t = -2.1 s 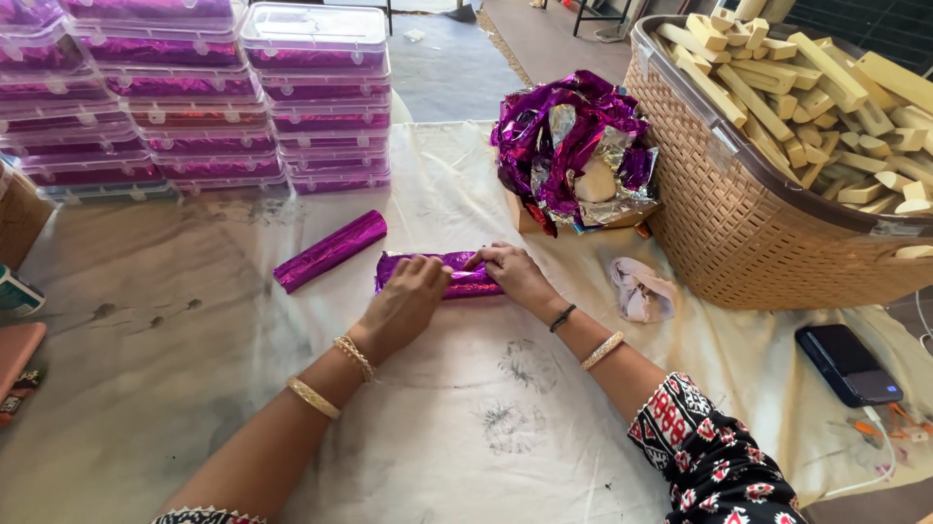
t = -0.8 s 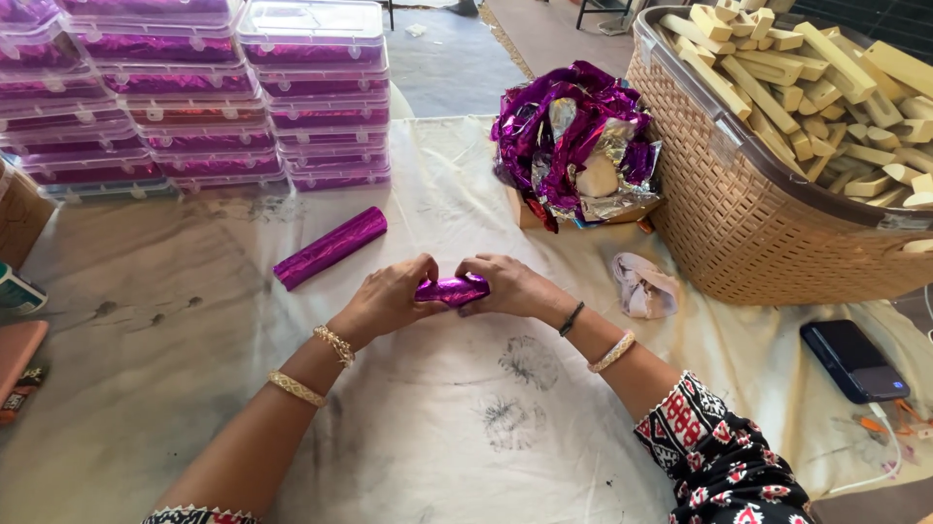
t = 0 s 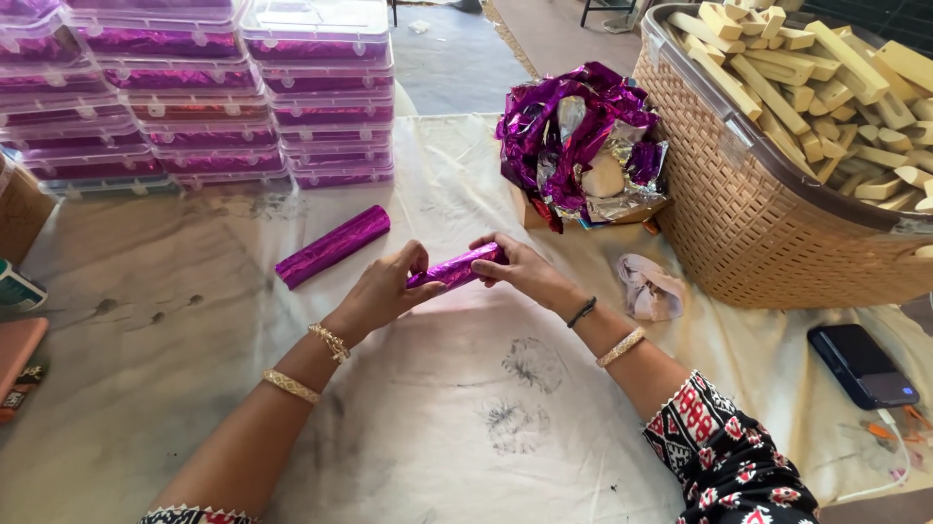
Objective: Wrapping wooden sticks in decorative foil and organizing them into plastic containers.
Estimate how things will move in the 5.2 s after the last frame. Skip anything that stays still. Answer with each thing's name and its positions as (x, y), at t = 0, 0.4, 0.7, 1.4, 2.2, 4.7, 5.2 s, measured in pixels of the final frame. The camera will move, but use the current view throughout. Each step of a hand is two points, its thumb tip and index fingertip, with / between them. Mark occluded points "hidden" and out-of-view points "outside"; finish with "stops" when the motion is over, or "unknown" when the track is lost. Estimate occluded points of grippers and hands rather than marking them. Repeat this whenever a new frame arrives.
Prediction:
purple foil-wrapped roll: (443, 274) (427, 281) (406, 282) (376, 261) (365, 269) stops
left hand: (443, 288)/(420, 268) (425, 291)/(409, 269) (382, 281)/(366, 272) (361, 238)/(352, 237) (392, 261)/(379, 255) outside outside
right hand: (472, 266)/(469, 250) (465, 266)/(459, 253) (439, 260)/(435, 251) (406, 234)/(408, 236) (434, 292)/(452, 286) (432, 302)/(447, 293) (436, 302)/(451, 293)

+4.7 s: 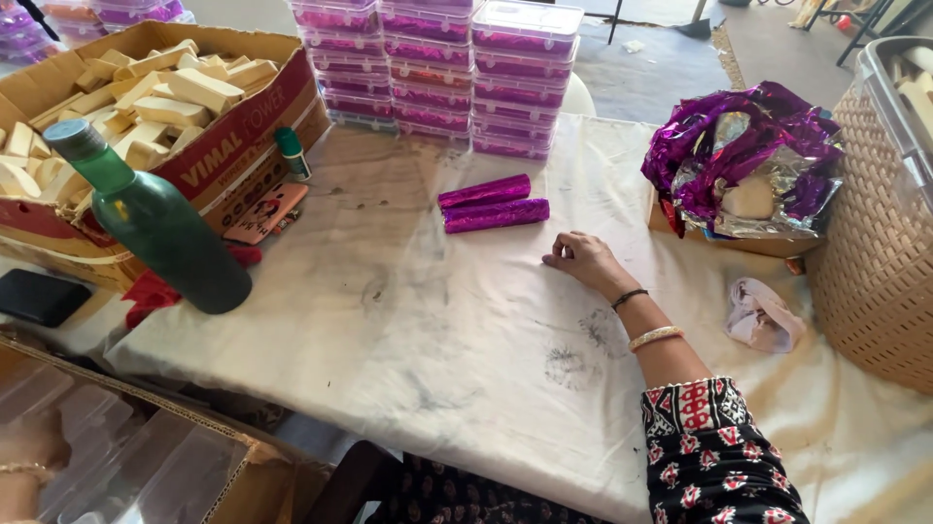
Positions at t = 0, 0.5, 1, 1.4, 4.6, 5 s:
clear plastic container with hinged lid: hidden hidden (60, 410) (301, 298) (570, 271) (569, 278)
left hand: (91, 446)/(57, 408) (129, 440)/(85, 384) (94, 414)/(77, 374) (293, 354)/(284, 286) unknown
right hand: (541, 261)/(557, 260) (544, 262)/(561, 261) (548, 263)/(563, 260) (565, 272)/(573, 265) (593, 263)/(604, 244) (728, 315)/(738, 281)

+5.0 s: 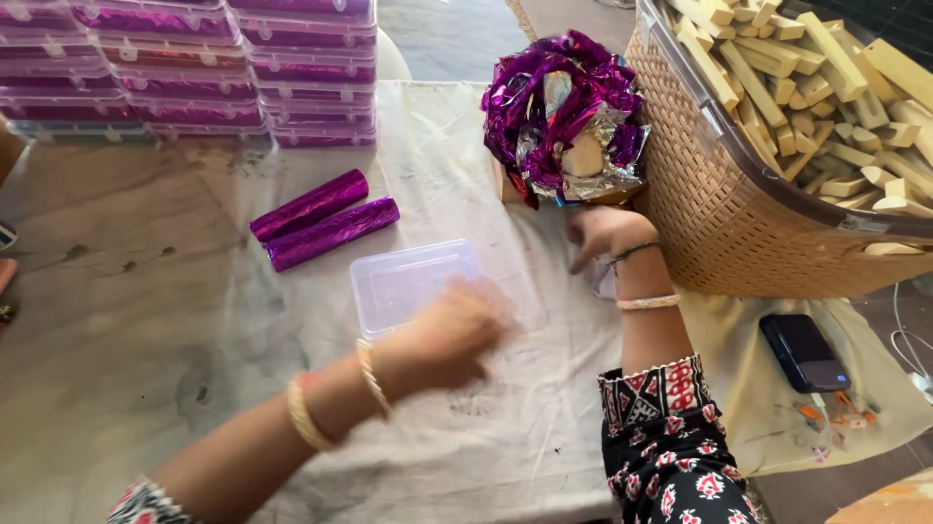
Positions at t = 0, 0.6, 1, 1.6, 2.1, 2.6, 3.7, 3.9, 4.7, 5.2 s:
clear plastic container with hinged lid: (417, 288) (434, 292) (436, 284) (441, 280) (445, 272) (469, 212) (441, 255) (444, 256) (454, 249) (456, 253)
small pale pink cloth: (606, 272) (396, 250) (436, 233) (429, 248) (425, 232) hidden hidden (580, 288) stops
left hand: (479, 382)/(492, 341) (402, 339)/(401, 234) (390, 336)/(389, 233) (399, 329)/(395, 233) (407, 317)/(392, 226) (441, 285)/(414, 193) (408, 305)/(418, 224) (406, 305)/(416, 216) (416, 302)/(403, 190) (415, 296)/(412, 194)
right hand: (572, 275)/(571, 238) (398, 276)/(396, 246) (445, 238)/(447, 227) (436, 254)/(438, 239) (433, 253)/(433, 241) (499, 184)/(471, 169) (492, 292)/(465, 241) (495, 265)/(475, 231) (506, 178)/(514, 171) (469, 226)/(486, 173)

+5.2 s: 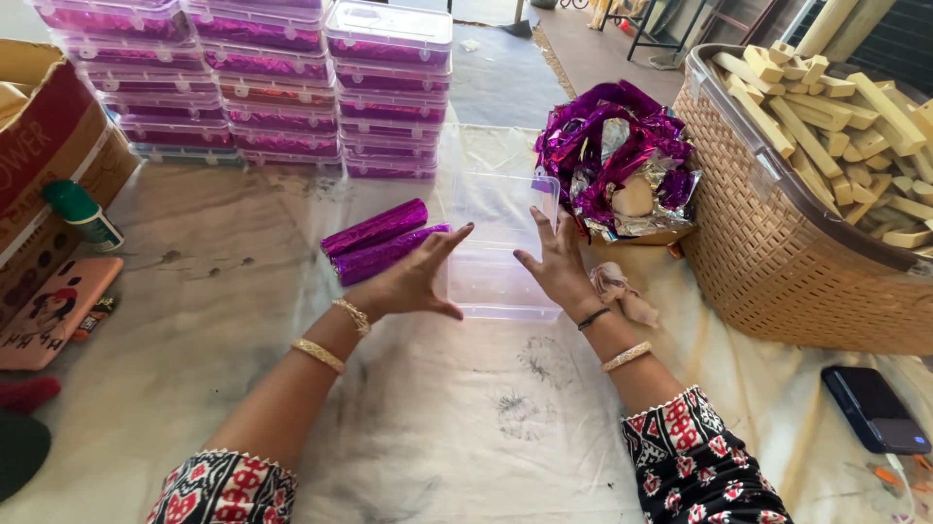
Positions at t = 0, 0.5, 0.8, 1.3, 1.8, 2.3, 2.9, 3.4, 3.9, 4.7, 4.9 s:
purple foil-wrapped roll: (391, 255) (397, 249) (397, 249) (400, 225) (506, 267) (503, 264) (509, 267) (502, 270) (503, 263) stops
left hand: (463, 314)/(468, 219) (414, 269)/(399, 234) (412, 266)/(393, 245) (414, 239)/(388, 224) (515, 278)/(497, 260) (515, 282)/(502, 258) (516, 282)/(509, 249) (467, 293)/(476, 252) (456, 246)/(477, 238) (456, 249)/(473, 240) (483, 256)/(495, 251)
right hand: (515, 253)/(534, 205) (515, 255)/(533, 207) (514, 255)/(532, 207) (541, 227)/(537, 213) (582, 215)/(546, 211) (574, 214)/(546, 209) (537, 262)/(543, 248) (542, 277)/(539, 256) (543, 278)/(541, 255) (545, 273)/(543, 254) (519, 261)/(521, 253)

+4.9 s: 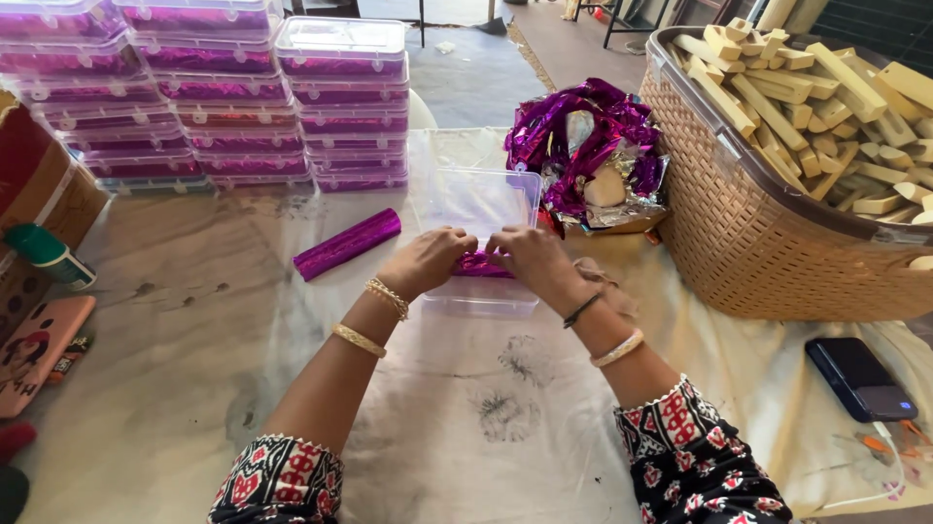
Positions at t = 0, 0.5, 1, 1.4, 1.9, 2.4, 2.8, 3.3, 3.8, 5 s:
purple foil-wrapped roll: (347, 243) (347, 243) (347, 243) (347, 243) (347, 243) (352, 240) (363, 218) (481, 276) stops
left hand: (457, 257)/(468, 251) (439, 245)/(449, 246) (437, 254)/(456, 247) (439, 267)/(460, 244) (404, 233)/(403, 212) (366, 248)/(348, 228) (373, 234)/(357, 214) (487, 281)/(481, 264) (498, 291)/(492, 270) (451, 266)/(458, 264)
right hand: (492, 260)/(494, 251) (515, 272)/(511, 249) (520, 270)/(514, 247) (518, 273)/(516, 246) (518, 275)/(517, 246) (519, 277)/(519, 248) (512, 256)/(524, 236) (526, 229)/(520, 231) (529, 283)/(521, 260) (524, 292)/(518, 268)

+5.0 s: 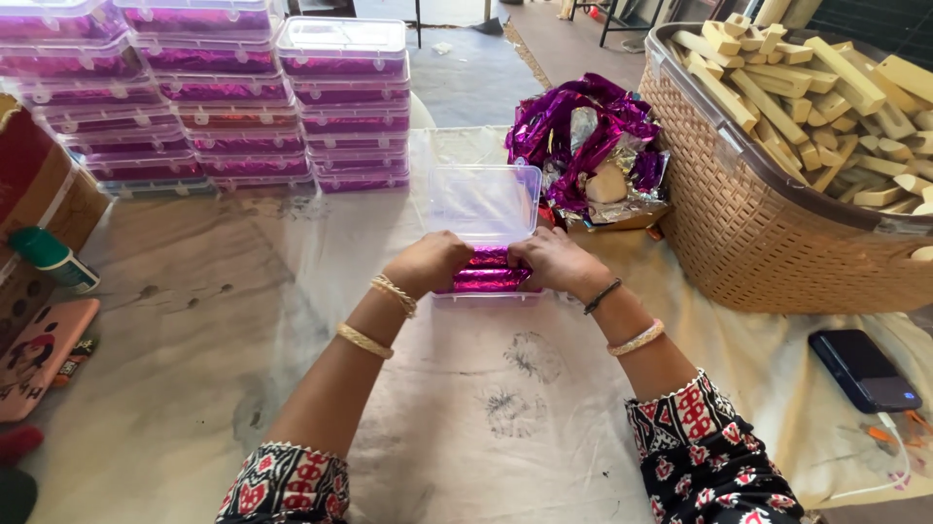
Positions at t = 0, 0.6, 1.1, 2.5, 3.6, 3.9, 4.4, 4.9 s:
purple foil-wrapped roll: (485, 256) (484, 252) (462, 263) stops
purple foil-wrapped roll: (484, 278) (482, 275) (463, 280) stops
clear plastic container with hinged lid: (485, 263) (483, 259) (460, 265) stops
left hand: (450, 266)/(457, 264) (436, 273)/(450, 259) (410, 188)/(381, 179) (456, 224)/(444, 223) (463, 286)/(453, 267) (466, 280)/(451, 266) (469, 271)/(454, 262) (471, 270)/(455, 261)
right hand: (524, 291)/(517, 267) (531, 280)/(529, 258) (513, 269)/(508, 248) (419, 322)/(417, 276) (507, 294)/(501, 253) (508, 293)/(505, 261) (508, 295)/(497, 261) (504, 297)/(494, 259)

